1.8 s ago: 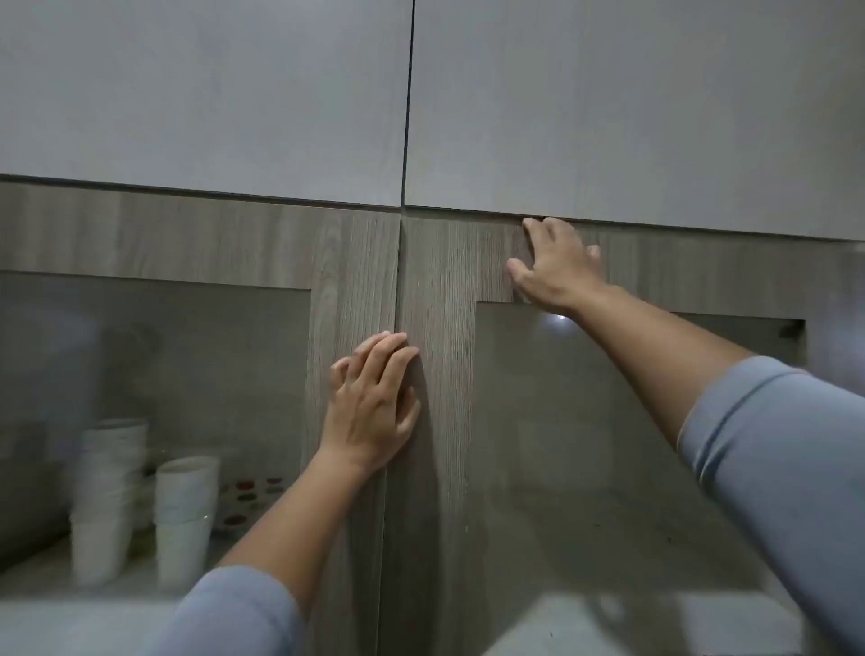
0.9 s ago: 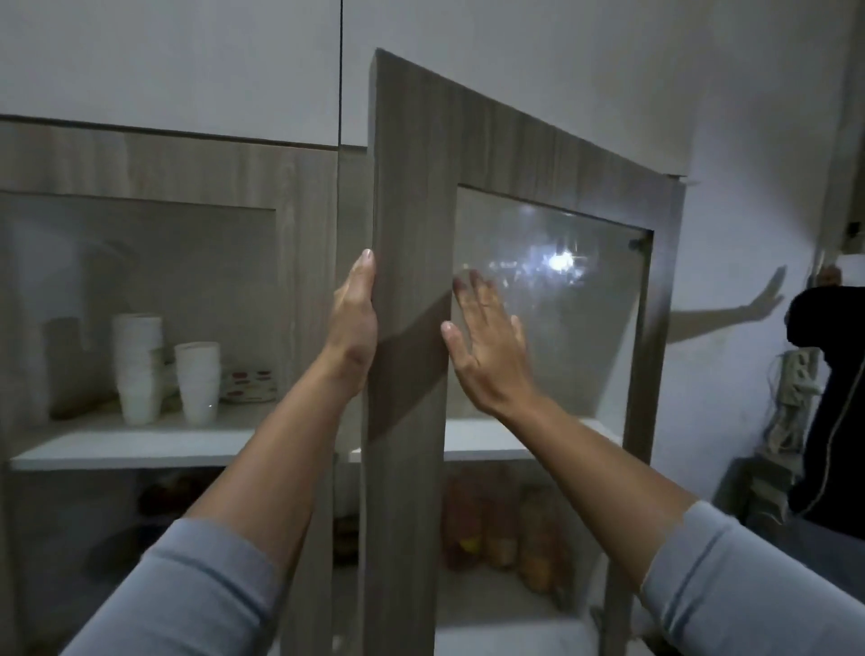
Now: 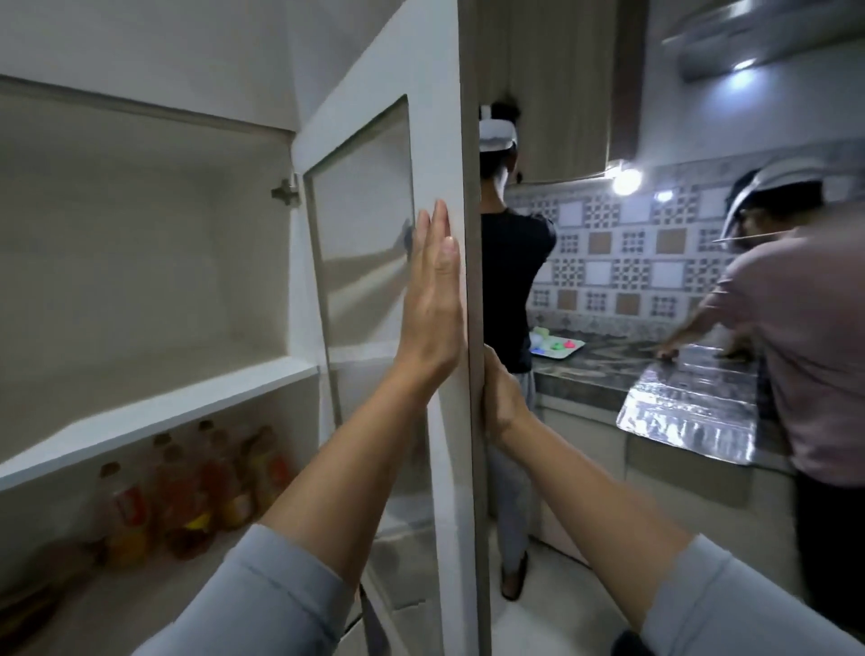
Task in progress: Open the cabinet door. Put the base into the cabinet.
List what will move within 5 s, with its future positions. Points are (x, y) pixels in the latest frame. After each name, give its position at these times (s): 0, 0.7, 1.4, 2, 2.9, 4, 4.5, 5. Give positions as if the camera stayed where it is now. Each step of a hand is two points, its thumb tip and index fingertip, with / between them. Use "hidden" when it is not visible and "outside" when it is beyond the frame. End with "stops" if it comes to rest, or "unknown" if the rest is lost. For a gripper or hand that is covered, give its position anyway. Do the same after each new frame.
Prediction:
wood-framed glass cabinet door: (374, 392) (414, 366) (438, 357) stops
left hand: (450, 240)/(435, 204) (544, 281)/(539, 265) (470, 318)/(468, 313) (91, 438)/(94, 430) unknown
right hand: (470, 346)/(450, 360) (581, 348)/(584, 348) (528, 367)/(519, 373) (232, 448)/(211, 475) outside unknown

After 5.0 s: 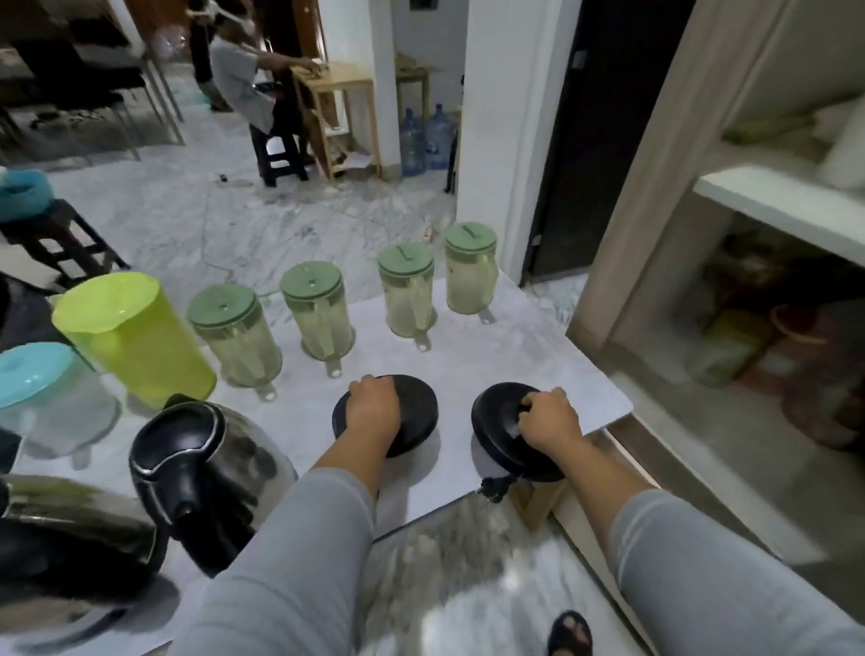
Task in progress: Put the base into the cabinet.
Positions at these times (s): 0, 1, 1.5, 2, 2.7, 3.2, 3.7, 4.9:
round black kettle base: (387, 414) outside hidden hidden hidden outside outside hidden
round black kettle base: (524, 430) outside hidden hidden hidden hidden hidden hidden
left hand: (384, 400)/(379, 381) outside unknown
right hand: (526, 411)/(526, 397) outside unknown

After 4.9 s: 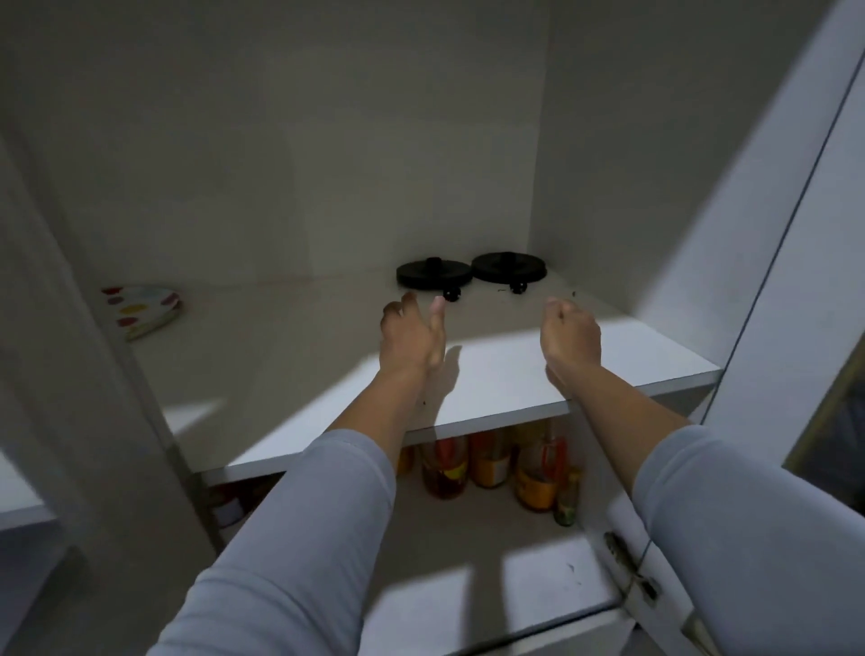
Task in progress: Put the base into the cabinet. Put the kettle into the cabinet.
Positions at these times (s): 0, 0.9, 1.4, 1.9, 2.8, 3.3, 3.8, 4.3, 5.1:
left hand: (434, 297)/(408, 293) outside unknown
right hand: (557, 298)/(542, 315) (352, 488)/(346, 489) unknown

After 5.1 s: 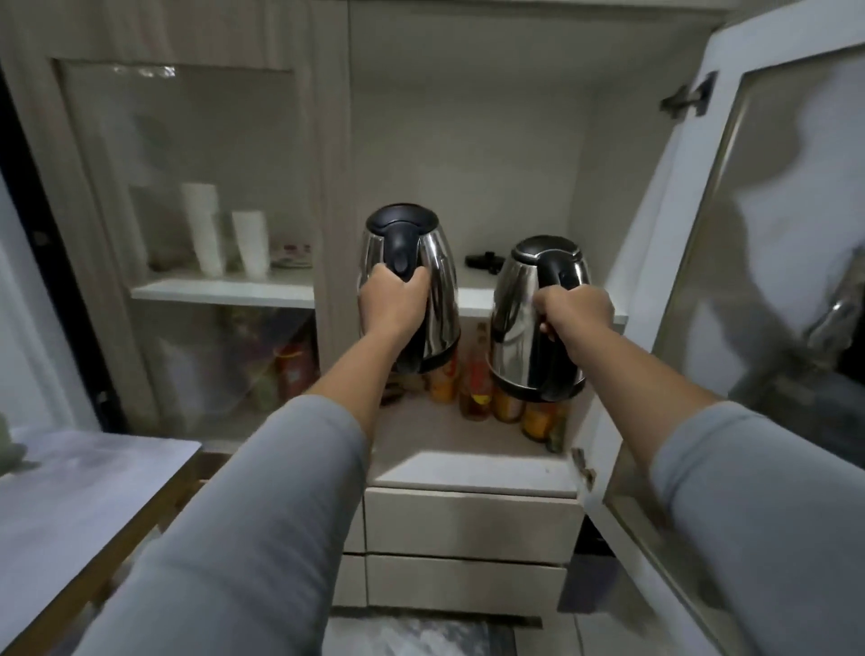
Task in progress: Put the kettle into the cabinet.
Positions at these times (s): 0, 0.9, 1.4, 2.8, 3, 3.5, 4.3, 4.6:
steel electric kettle with black handle: (408, 288) (460, 198) (487, 203) (499, 215) (499, 218) (496, 218) stops
steel electric kettle with black handle: (541, 319) (556, 213) (562, 211) (547, 223) stops
left hand: (421, 267)/(413, 275) (470, 189)/(464, 193) (495, 190)/(492, 203) (516, 192)/(499, 201) (517, 192)/(501, 202) (514, 194)/(496, 205) (475, 230)/(476, 237) (450, 242)/(454, 250)
right hand: (542, 300)/(544, 304) (560, 208)/(561, 209) (567, 200)/(566, 205) (552, 208)/(554, 213) (552, 208)/(555, 213) (554, 209)/(562, 212) (520, 258)/(526, 261) (499, 266)/(506, 267)

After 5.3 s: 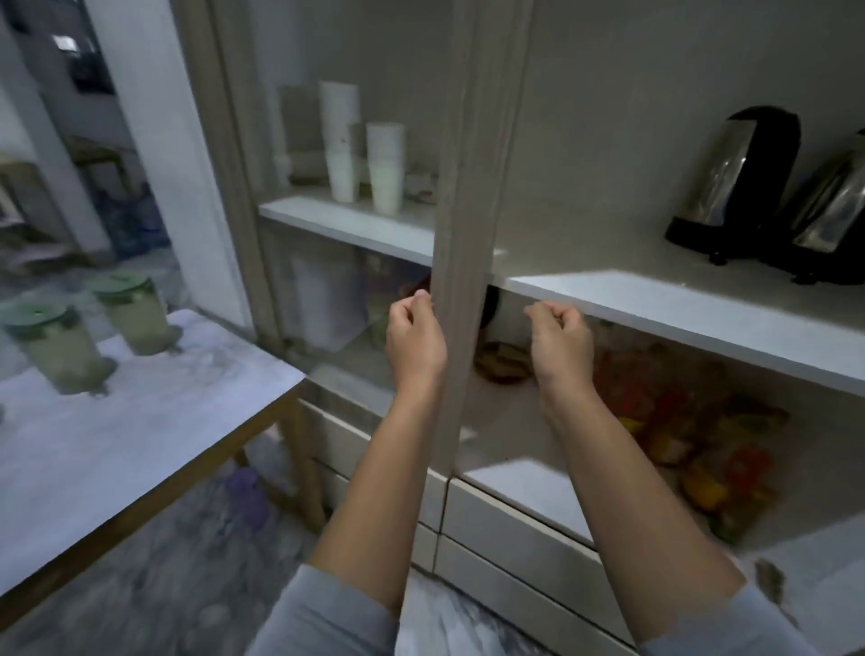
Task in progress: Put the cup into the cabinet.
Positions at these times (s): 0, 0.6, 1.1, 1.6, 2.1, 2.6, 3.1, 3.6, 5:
small translucent green lidded jug: (58, 348) (58, 348) (58, 348) (58, 348) (33, 355) (34, 361) (3, 363) (45, 368) (390, 478)
small translucent green lidded jug: (135, 312) (135, 312) (135, 312) (135, 312) (113, 310) (125, 319) (125, 337) (163, 350) outside
left hand: (412, 289)/(429, 297) outside outside outside (44, 329)/(20, 365) (29, 322)/(37, 348) outside outside/(11, 344) (382, 424)/(381, 475)
right hand: (526, 304)/(525, 307) (149, 282)/(148, 288) (5, 308)/(10, 313) (63, 307)/(69, 308) (100, 305)/(131, 301) (106, 307)/(120, 313) (92, 297)/(104, 308) (134, 307)/(139, 321) (596, 617)/outside

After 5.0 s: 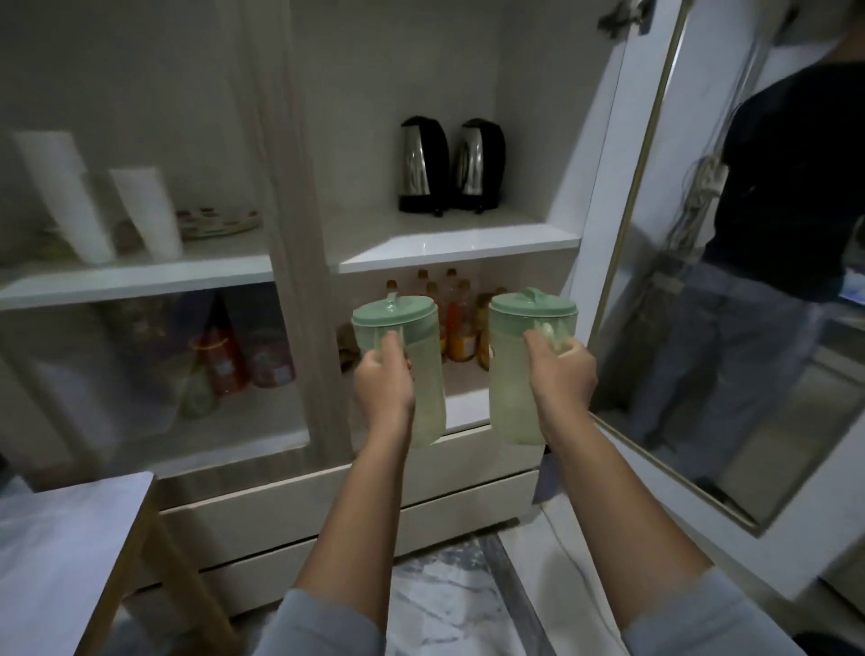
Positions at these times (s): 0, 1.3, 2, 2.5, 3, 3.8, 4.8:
small translucent green lidded jug: (401, 369) (394, 155) (333, 148) (315, 171) (309, 172) (340, 154) hidden
small translucent green lidded jug: (528, 365) (491, 158) (403, 141) (370, 160) (359, 170) (378, 157) hidden
left hand: (392, 328)/(409, 354) (391, 138)/(405, 158) (329, 129)/(335, 148) (307, 152)/(320, 166) (299, 152)/(291, 165) (345, 148)/(333, 159) outside/(15, 357)
right hand: (532, 326)/(538, 343) (501, 128)/(501, 149) (399, 115)/(402, 133) (364, 138)/(364, 151) (354, 143)/(357, 161) (407, 149)/(404, 152) (179, 267)/(175, 285)

